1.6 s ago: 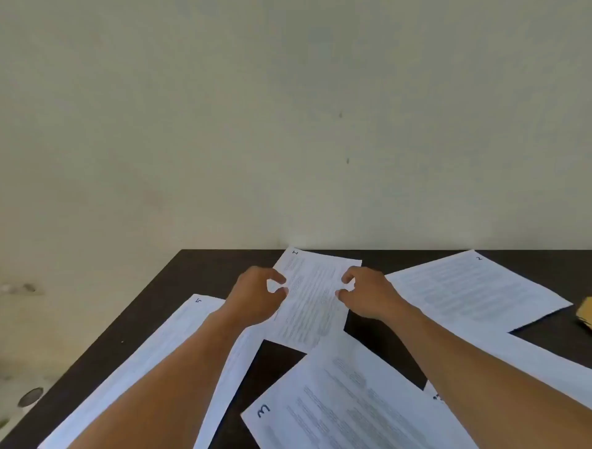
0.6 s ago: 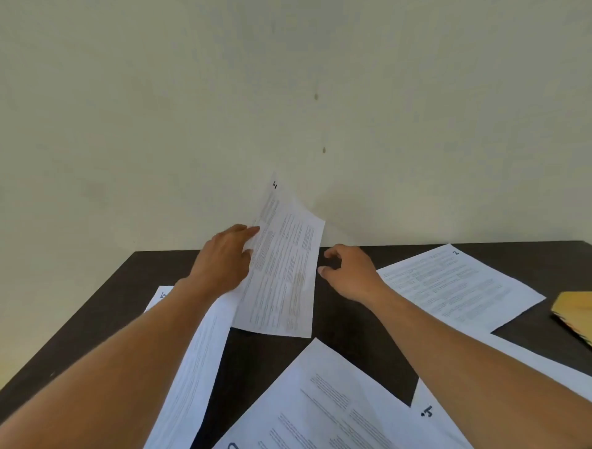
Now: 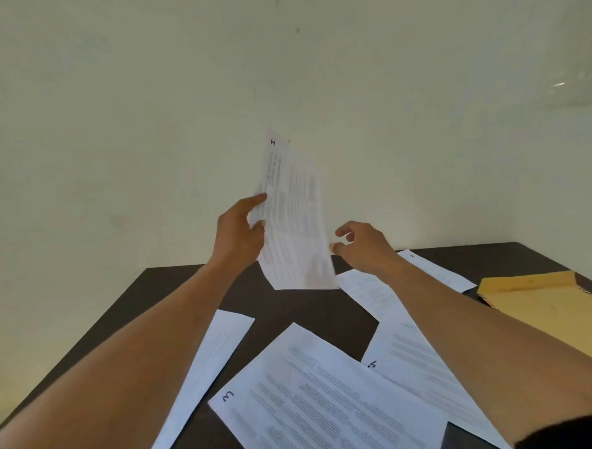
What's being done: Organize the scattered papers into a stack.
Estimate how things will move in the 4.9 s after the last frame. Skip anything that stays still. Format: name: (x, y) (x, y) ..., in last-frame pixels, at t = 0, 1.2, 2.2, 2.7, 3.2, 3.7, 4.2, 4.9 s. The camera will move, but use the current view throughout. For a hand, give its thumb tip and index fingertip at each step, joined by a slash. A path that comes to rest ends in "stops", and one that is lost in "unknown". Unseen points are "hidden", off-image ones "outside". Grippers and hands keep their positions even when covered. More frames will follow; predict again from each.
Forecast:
printed sheet marked 1: (291, 222) (329, 280) (301, 237) (309, 266) (300, 275) (252, 293) (236, 310) (265, 321)
printed sheet marked 2: (412, 275) (383, 264) (367, 230) (343, 226) (368, 304) hidden hidden hidden
printed sheet marked 3: (324, 403) (324, 403) (324, 403) (324, 403) (324, 403) (324, 403) (326, 406) (312, 251)
left hand: (261, 219)/(263, 193) (296, 279)/(294, 261) (259, 243)/(260, 225) (285, 272)/(276, 255) (269, 270)/(270, 256) (222, 303)/(222, 285) (204, 322)/(204, 302) (229, 318)/(230, 303)
right hand: (331, 245)/(337, 234) (414, 276)/(408, 265) (386, 228)/(376, 217) (357, 241)/(347, 220) (338, 258)/(339, 232) (321, 291)/(320, 297) (318, 388)/(315, 367) (300, 283)/(303, 270)

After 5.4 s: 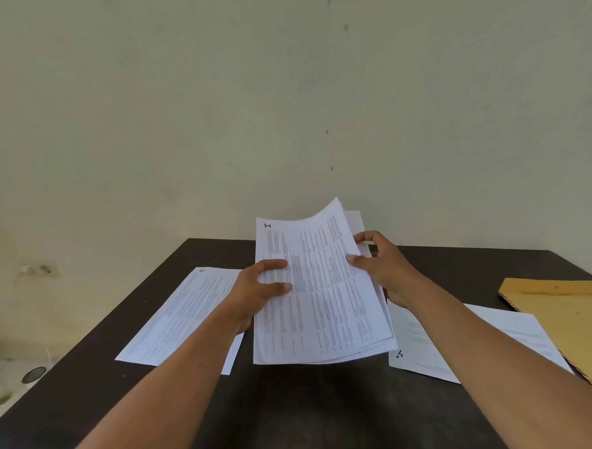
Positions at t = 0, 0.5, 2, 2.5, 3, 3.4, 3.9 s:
printed sheet marked 1: (314, 287) (319, 288) (360, 308) (354, 308) (365, 306) (365, 307) (334, 296)
printed sheet marked 4: (476, 343) (476, 343) (432, 376) (429, 371) (459, 329) (454, 313) hidden
left hand: (291, 283)/(287, 265) (289, 277)/(289, 260) (332, 294)/(330, 280) (328, 297)/(326, 283) (336, 290)/(336, 279) (344, 291)/(341, 279) (304, 276)/(303, 264)
right hand: (346, 252)/(350, 241) (360, 260)/(343, 259) (416, 339)/(416, 324) (423, 339)/(425, 321) (411, 278)/(408, 255) (413, 259)/(410, 252) (380, 265)/(366, 255)

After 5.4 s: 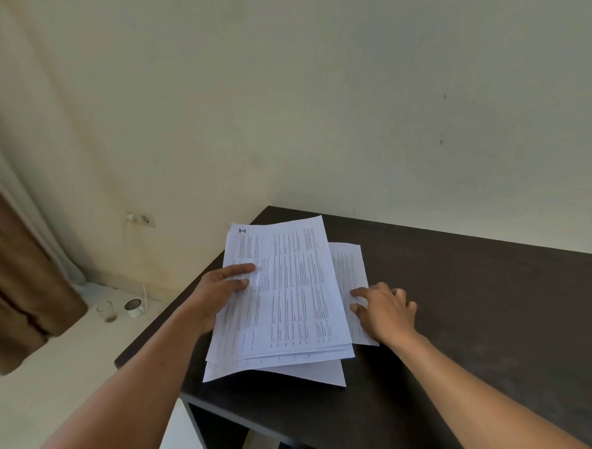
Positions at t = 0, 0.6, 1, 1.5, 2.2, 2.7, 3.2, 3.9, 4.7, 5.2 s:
printed sheet marked 1: (280, 289) (308, 303) (329, 299) (360, 295) (474, 271) (514, 267) (508, 260) (504, 250) (510, 258) (504, 271)
printed sheet marked 5: (347, 282) (373, 305) (380, 277) hidden hidden hidden hidden hidden hidden hidden
left hand: (248, 281)/(257, 272) (276, 283)/(284, 274) (295, 278)/(302, 267) (322, 274)/(327, 265) (425, 237)/(423, 227) (461, 219)/(447, 221) (470, 218)/(441, 219) (437, 214)/(433, 216) (444, 254)/(438, 257) (437, 267)/(421, 227)
right hand: (352, 301)/(353, 287) (381, 310)/(369, 293) (386, 300)/(376, 286) (402, 280)/(390, 269) (529, 258)/(521, 242) (564, 263)/(561, 246) (556, 259)/(550, 242) (565, 238)/(558, 223) (561, 281)/(567, 266) (559, 282)/(586, 246)

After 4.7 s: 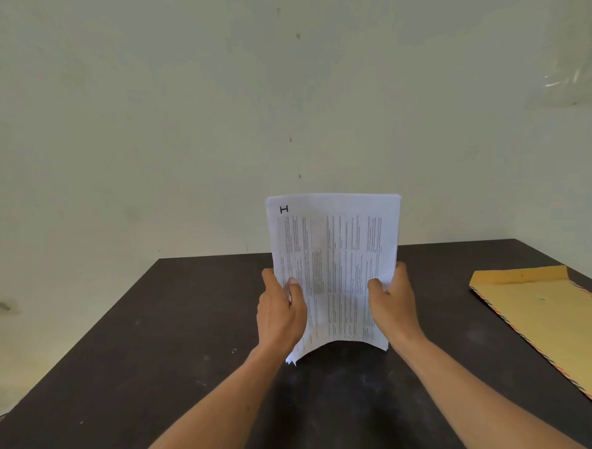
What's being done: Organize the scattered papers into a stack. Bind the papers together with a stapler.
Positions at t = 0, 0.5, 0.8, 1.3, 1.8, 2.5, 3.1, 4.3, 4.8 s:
printed sheet marked 1: (335, 270) (334, 282) (323, 321) (308, 372) stops
yellow envelope with striped edges: (546, 319) (546, 319) (546, 319) (546, 319) (546, 319) (546, 319) outside (474, 379) (421, 391)
silver and yellow stapler: hidden hidden hidden hidden hidden outside outside hidden (447, 370)
left hand: (290, 279)/(287, 282) (290, 290)/(270, 258) (285, 322)/(283, 301) (269, 370)/(266, 348) (266, 371)/(270, 351) (378, 332)/(372, 313) (580, 388)/(560, 359) (319, 317)/(306, 302) (273, 352)/(266, 335)
right hand: (375, 279)/(377, 266) (375, 280)/(382, 249) (360, 305)/(347, 295) (346, 356)/(339, 340) (346, 359)/(341, 344) (443, 348)/(438, 333) outside (362, 327)/(372, 325) (340, 348)/(344, 336)

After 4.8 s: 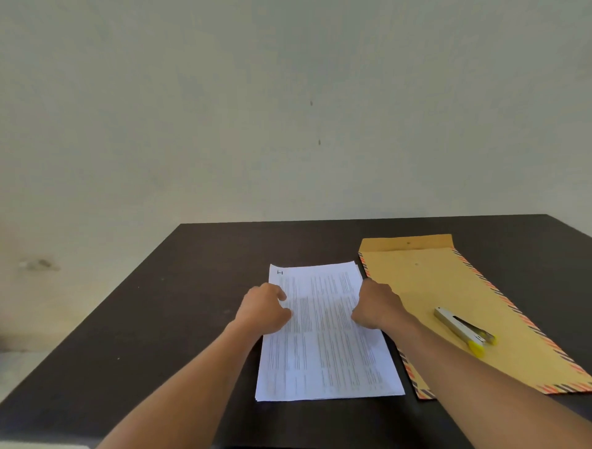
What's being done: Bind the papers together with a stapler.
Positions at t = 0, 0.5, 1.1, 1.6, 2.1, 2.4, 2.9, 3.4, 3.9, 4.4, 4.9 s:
printed sheet marked 1: (322, 329) (324, 334) (299, 221) (312, 244) (319, 285) (335, 331) (339, 335) (321, 323) (310, 325) (310, 328) (308, 333)
silver and yellow stapler: (464, 331) (464, 331) (464, 331) (464, 331) (464, 331) (464, 331) (397, 246) (314, 205) (305, 214) (299, 219) (295, 222)
left hand: (289, 310)/(283, 295) (286, 310)/(286, 290) (264, 212)/(270, 202) (277, 250)/(283, 241) (278, 248)/(276, 231) (298, 288)/(299, 270) (304, 285)/(307, 268) (297, 283)/(303, 265) (292, 279)/(296, 269) (283, 250)/(287, 262) (282, 254)/(285, 261)
right hand: (354, 309)/(359, 299) (350, 311)/(356, 305) (344, 223)/(338, 212) (342, 264)/(344, 265) (357, 271)/(350, 269) (408, 312)/(415, 293) (393, 241)/(393, 238) (317, 201)/(317, 196) (310, 209)/(308, 205) (303, 214)/(302, 208) (300, 215)/(299, 210)

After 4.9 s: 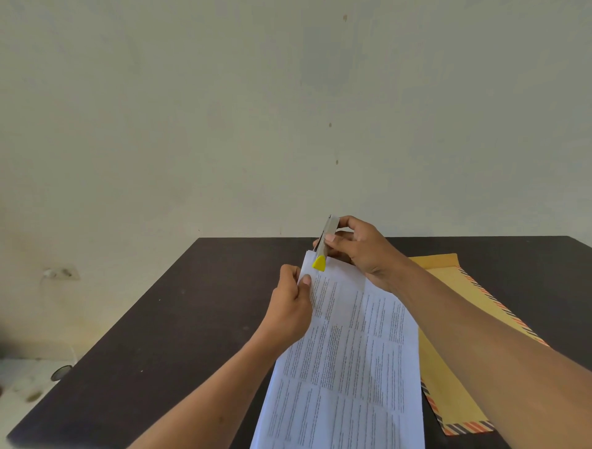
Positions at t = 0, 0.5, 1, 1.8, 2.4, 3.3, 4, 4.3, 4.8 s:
printed sheet marked 1: (347, 356) (343, 358) (341, 358) (293, 373) (307, 369) (307, 369) (307, 369) (284, 383) (277, 382)
yellow envelope with striped edges: (458, 350) (458, 350) (458, 350) (458, 350) (513, 323) (436, 320) stops
silver and yellow stapler: (326, 243) (321, 245) (324, 243) (359, 324) stops
left hand: (307, 273)/(309, 279) (307, 272)/(310, 280) (302, 276)/(305, 284) (260, 311)/(257, 304) (356, 300)/(354, 283) (432, 377)/(423, 343) (310, 315)/(299, 308) (249, 349)/(241, 347) (250, 342)/(252, 330)
right hand: (325, 234)/(324, 229) (323, 238)/(319, 235) (326, 235)/(324, 233) (352, 313)/(361, 303) (434, 323)/(445, 317) (480, 336)/(444, 322) (360, 318)/(354, 324) (328, 355)/(331, 350) (319, 366)/(325, 353)

